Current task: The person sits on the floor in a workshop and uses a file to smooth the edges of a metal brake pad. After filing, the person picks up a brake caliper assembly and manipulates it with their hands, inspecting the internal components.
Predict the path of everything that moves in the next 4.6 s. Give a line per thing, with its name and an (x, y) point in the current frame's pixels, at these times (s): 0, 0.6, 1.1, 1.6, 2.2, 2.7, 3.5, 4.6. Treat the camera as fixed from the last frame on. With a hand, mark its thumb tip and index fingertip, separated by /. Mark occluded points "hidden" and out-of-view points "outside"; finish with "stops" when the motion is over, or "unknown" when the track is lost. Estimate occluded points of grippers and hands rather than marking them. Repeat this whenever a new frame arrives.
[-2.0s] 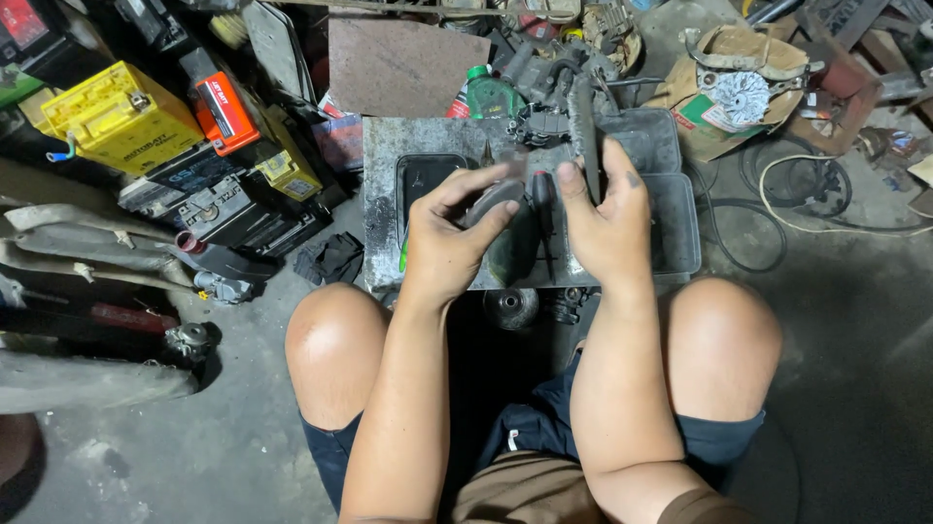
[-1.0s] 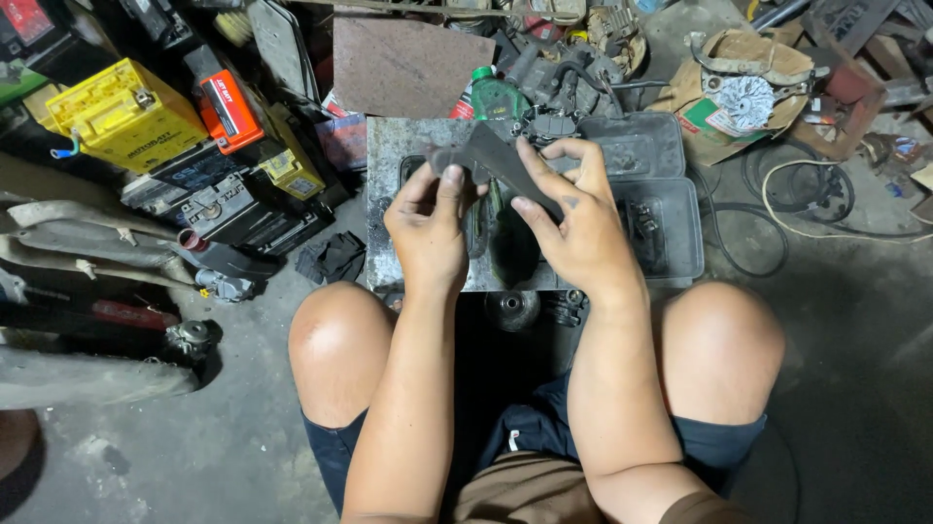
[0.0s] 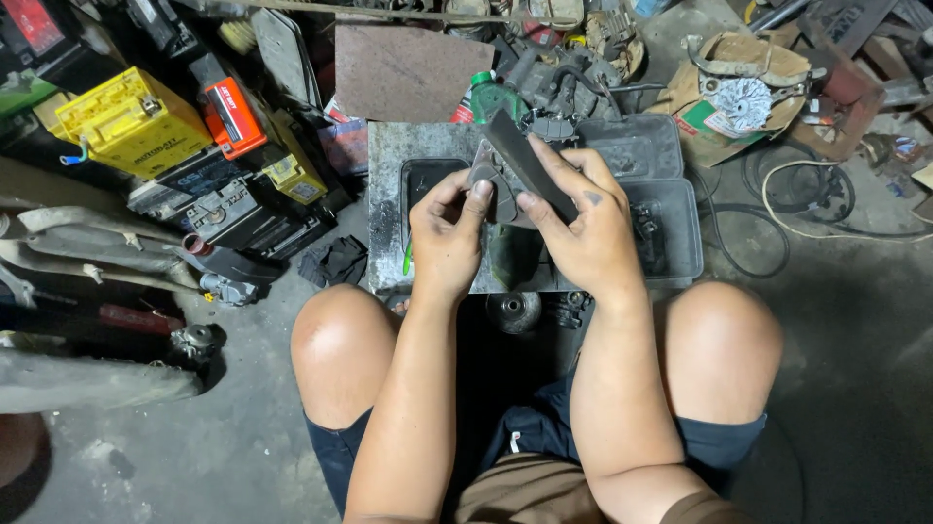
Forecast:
brake pad with ring tab: (491, 180) (492, 199) (462, 182) (465, 180) (462, 172) (458, 170) (476, 180) (469, 185)
wire brush with dark handle: (528, 164) (523, 180) (516, 193) (516, 188) (504, 175) (498, 176) (508, 174) (523, 164)
left hand: (485, 183)/(492, 174) (472, 176)/(487, 180) (446, 172)/(452, 165) (450, 171)/(454, 162) (451, 169)/(449, 164) (451, 170)/(445, 160) (470, 176)/(472, 166) (484, 180)/(479, 166)
right hand: (519, 195)/(527, 140) (517, 211)/(523, 158) (520, 217)/(516, 173) (516, 221)/(516, 171) (511, 210)/(505, 164) (505, 208)/(499, 159) (506, 206)/(505, 155) (527, 192)/(528, 142)

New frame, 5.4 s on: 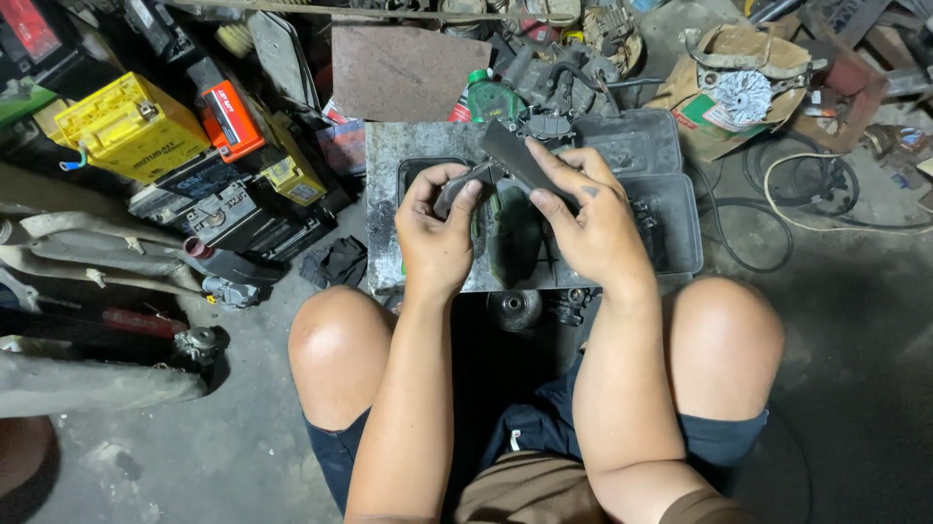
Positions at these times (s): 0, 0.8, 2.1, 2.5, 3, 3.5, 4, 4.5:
brake pad with ring tab: (464, 183) (464, 181) (448, 175) (447, 181) (434, 176) (443, 176) (441, 170) (443, 163)
wire brush with dark handle: (525, 166) (518, 180) (505, 170) (497, 170) (486, 180) (500, 183) (538, 135) (516, 155)
left hand: (474, 182)/(466, 171) (470, 176)/(451, 179) (440, 168)/(428, 194) (439, 177)/(430, 201) (417, 175)/(414, 195) (430, 173)/(423, 195) (431, 163)/(419, 179) (442, 173)/(430, 164)
right hand: (532, 192)/(527, 147) (516, 214)/(511, 165) (496, 210)/(510, 155) (486, 207)/(504, 158) (477, 220)/(498, 174) (491, 224)/(509, 176) (545, 173)/(551, 129) (529, 185)/(522, 137)

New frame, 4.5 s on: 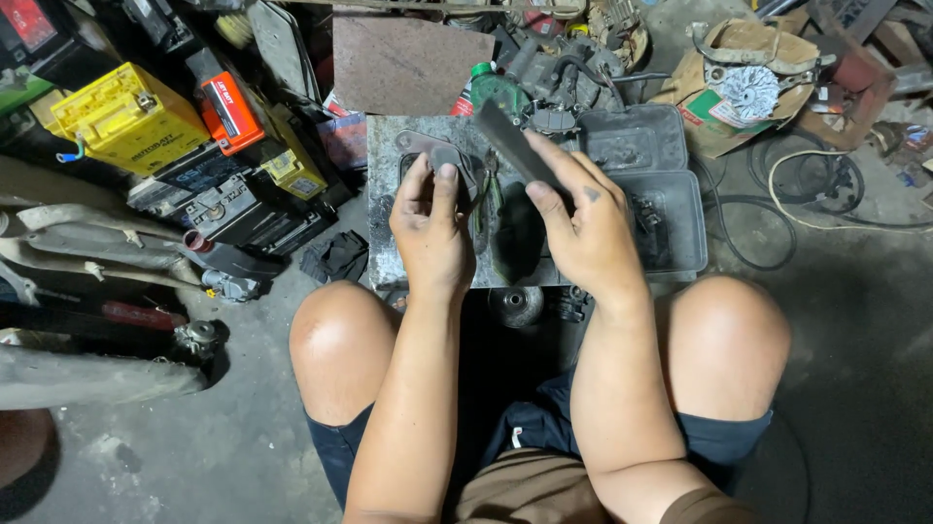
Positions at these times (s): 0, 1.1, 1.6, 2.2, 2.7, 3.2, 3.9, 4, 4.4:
brake pad with ring tab: (443, 159) (480, 199) (500, 175) (461, 168) (448, 163) (432, 170) (443, 175) (444, 175) (439, 166)
wire brush with dark handle: (518, 150) (529, 169) (601, 119) (606, 129) (564, 156) (553, 181) (572, 186) stops
left hand: (442, 169)/(431, 159) (489, 187)/(492, 170) (492, 192)/(494, 172) (421, 166)/(489, 152) (408, 172)/(461, 145) (432, 169)/(448, 172) (412, 172)/(453, 166) (418, 171)/(452, 165) (430, 175)/(448, 159)
right hand: (531, 180)/(523, 132) (531, 200)/(530, 156) (586, 160)/(587, 117) (611, 153)/(588, 134) (570, 175)/(567, 175) (545, 214)/(557, 199) (556, 211)/(584, 204) (561, 217)/(584, 206) (563, 220)/(580, 204)

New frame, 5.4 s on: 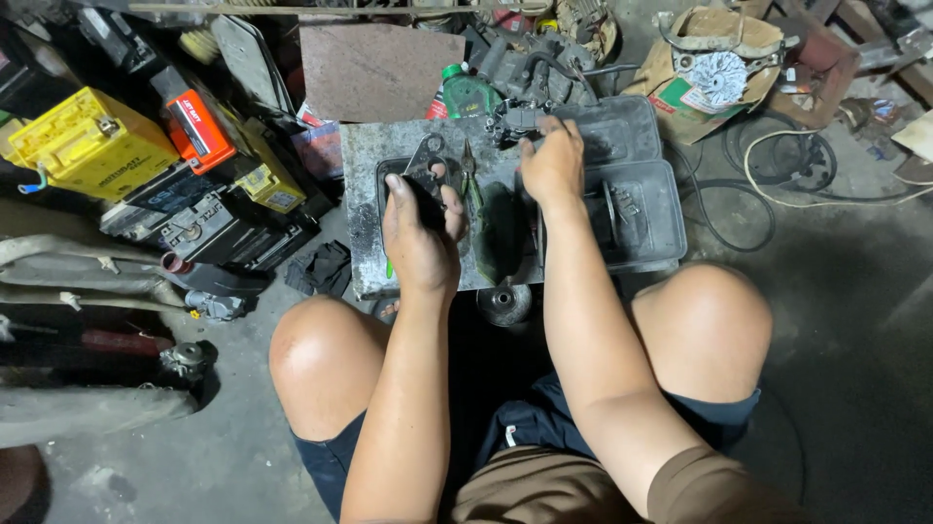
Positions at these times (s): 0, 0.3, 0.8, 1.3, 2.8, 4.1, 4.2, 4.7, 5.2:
brake pad with ring tab: (426, 178) (423, 175) (427, 169) (413, 167) (623, 171) hidden hidden hidden hidden
grey brake pad: (523, 118) (523, 117) (525, 116) (493, 121) (632, 171) hidden hidden hidden hidden
metal brake caliper assembly: (515, 128) (515, 128) (515, 128) (515, 128) (515, 128) (515, 128) (515, 128) (500, 125) (445, 55)
left hand: (382, 177)/(431, 162) (384, 175)/(433, 159) (389, 173)/(437, 162) (384, 179)/(424, 161) (456, 186)/(460, 171) (464, 188)/(467, 178) (463, 189)/(467, 180) (458, 193)/(457, 179) (454, 195)/(453, 183)
right hand: (526, 141)/(538, 127) (533, 133)/(537, 108) (540, 134)/(546, 121) (505, 109)/(504, 98) (606, 179)/(628, 171) (620, 160)/(642, 152) (585, 136)/(607, 114) (533, 120)/(518, 100) (496, 90)/(495, 22)

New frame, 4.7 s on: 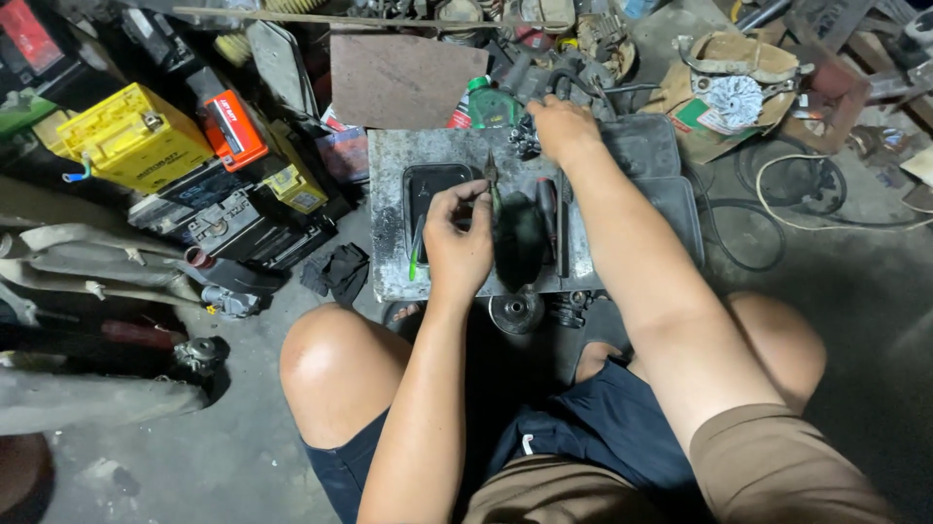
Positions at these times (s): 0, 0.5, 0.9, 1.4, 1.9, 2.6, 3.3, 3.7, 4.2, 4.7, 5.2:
metal brake caliper assembly: (531, 137) (505, 68) (492, 148) (553, 268) (535, 216) (455, 198) (474, 200) (478, 202) (481, 204) (482, 207) (496, 209)
small metal spring clip: hidden hidden hidden hidden hidden hidden hidden hidden hidden (645, 192) (578, 174)
left hand: (485, 201)/(484, 188) (481, 203)/(480, 191) (446, 190)/(466, 179) (464, 182)/(540, 201) (453, 167)/(488, 163) (390, 173)/(414, 175) (413, 172)/(424, 181) (417, 173)/(428, 175) (419, 175)/(432, 171) (420, 178)/(434, 174) (438, 177)/(444, 184)
right hand: (553, 133)/(538, 113) (522, 103)/(525, 37) (530, 138)/(514, 120) (521, 232)/(510, 218) (561, 167)/(562, 159) (649, 206)/(648, 202) (638, 208)/(638, 203) (637, 212)/(634, 205) (654, 216)/(653, 206) (645, 196)/(646, 187) (590, 173)/(585, 162)

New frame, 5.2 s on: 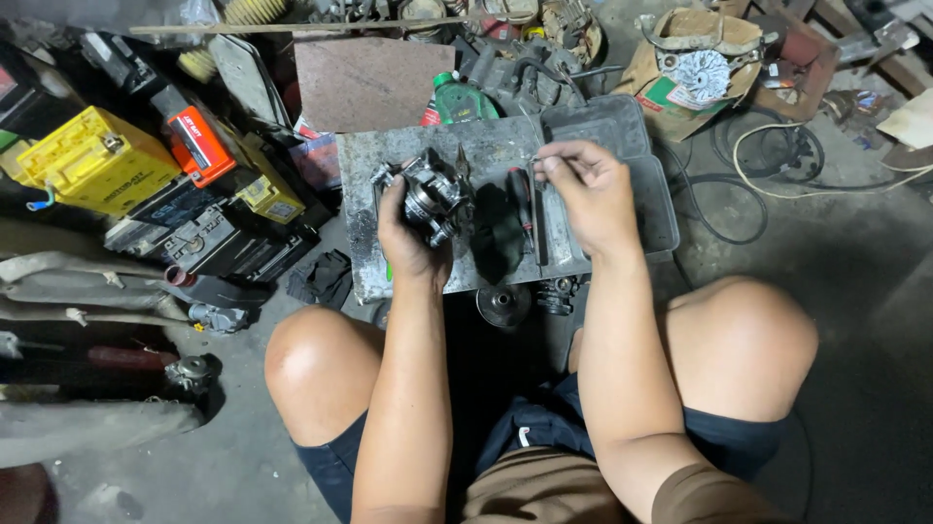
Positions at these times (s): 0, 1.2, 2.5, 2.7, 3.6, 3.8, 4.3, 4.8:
small metal spring clip: (539, 162) (473, 168) (495, 157) (489, 157) (465, 169) (463, 174) (456, 170) (444, 180)
left hand: (397, 174)/(404, 181) (394, 178)/(399, 178) (406, 184)/(413, 163) (406, 183)/(413, 164) (403, 184)/(408, 164) (402, 183)/(405, 163) (402, 182)/(402, 172) (400, 188)/(399, 177)
right hand: (551, 159)/(545, 150) (468, 177)/(474, 161) (489, 158)/(483, 141) (479, 165)/(492, 132) (472, 171)/(477, 156) (470, 171)/(476, 154) (467, 172)/(468, 158) (450, 188)/(443, 176)

